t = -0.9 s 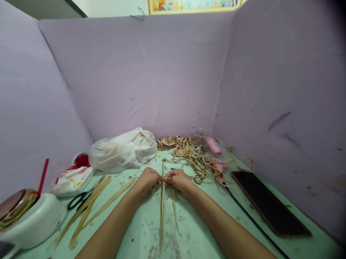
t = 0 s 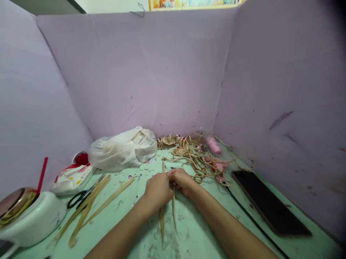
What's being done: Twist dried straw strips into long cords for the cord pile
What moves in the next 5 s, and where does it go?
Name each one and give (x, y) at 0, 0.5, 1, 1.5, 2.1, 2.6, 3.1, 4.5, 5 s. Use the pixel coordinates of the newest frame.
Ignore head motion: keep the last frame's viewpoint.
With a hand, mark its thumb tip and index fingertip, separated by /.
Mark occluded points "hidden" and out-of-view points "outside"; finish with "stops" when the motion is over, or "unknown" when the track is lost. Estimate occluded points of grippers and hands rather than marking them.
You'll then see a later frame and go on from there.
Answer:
partly twisted straw cord: (164, 180) (164, 180) (164, 180) (165, 179) (165, 180) (164, 181) (164, 181) hidden (160, 206)
wide dried straw strip: (110, 200) (110, 200) (110, 200) (110, 200) (110, 200) (110, 200) (110, 200) (95, 209) (96, 209)
left hand: (168, 189)/(168, 189) (165, 178)/(168, 180) unknown
right hand: (168, 181)/(167, 178) (166, 179)/(166, 180) (167, 177)/(166, 175) (167, 178)/(167, 177) (167, 179)/(167, 179) (168, 181)/(166, 182) (167, 184)/(167, 186) (129, 179)/(134, 181) (126, 185)/(129, 185)

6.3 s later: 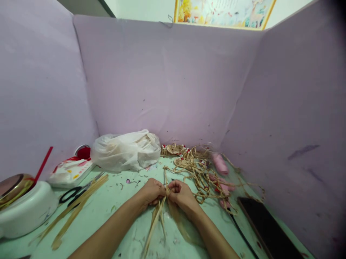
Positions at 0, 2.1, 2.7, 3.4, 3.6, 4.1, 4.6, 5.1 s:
wide dried straw strip: (177, 218) (181, 235) (180, 211) (179, 205) (178, 206) hidden hidden hidden
narrow dried straw strip: hidden hidden (199, 216) (198, 186) stops
left hand: (166, 193)/(162, 195) (166, 197)/(163, 197) (172, 197)/(164, 195) (170, 193)/(161, 194) (171, 193)/(164, 195) (172, 194)/(168, 196) (165, 196)/(163, 199) (170, 210)/(173, 209)
right hand: (167, 195)/(168, 188) (217, 170)/(215, 168) (188, 200)/(191, 200) (171, 193)/(170, 198) (170, 192)/(169, 195) (171, 193)/(170, 193) (169, 194)/(172, 196) (171, 197)/(172, 196)

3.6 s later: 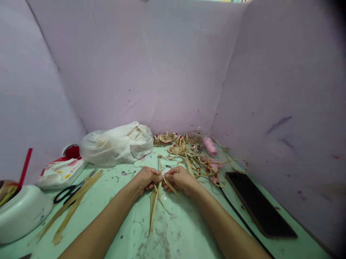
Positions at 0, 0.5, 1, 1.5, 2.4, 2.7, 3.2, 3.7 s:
left hand: (165, 178)/(159, 180) (165, 178)/(162, 181) (160, 182)/(158, 185) (166, 193)/(168, 192) (162, 179)/(159, 180) stops

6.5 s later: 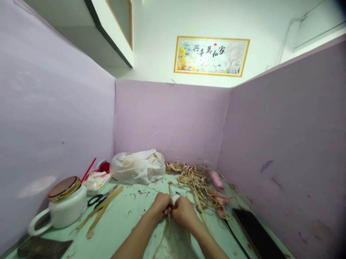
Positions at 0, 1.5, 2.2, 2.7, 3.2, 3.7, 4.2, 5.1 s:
partly twisted straw cord: (171, 204) (170, 192) (174, 205) (174, 205) (173, 206) (171, 209) (172, 209) (173, 207)

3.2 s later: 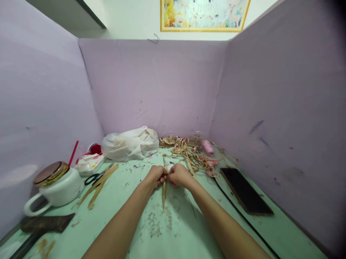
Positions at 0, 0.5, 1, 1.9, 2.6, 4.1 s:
right hand: (171, 179)/(171, 182) (176, 192)/(176, 193) (168, 176)/(168, 177) (170, 176)/(171, 176) (172, 176)/(172, 178) (166, 176)/(167, 178)

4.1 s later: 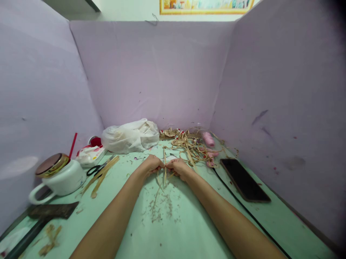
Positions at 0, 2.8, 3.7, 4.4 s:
narrow dried straw strip: (190, 157) (190, 157) (187, 172) (173, 173)
right hand: (166, 167)/(167, 168) (167, 175)/(167, 177) (179, 165)/(178, 163) (168, 169)/(168, 170)

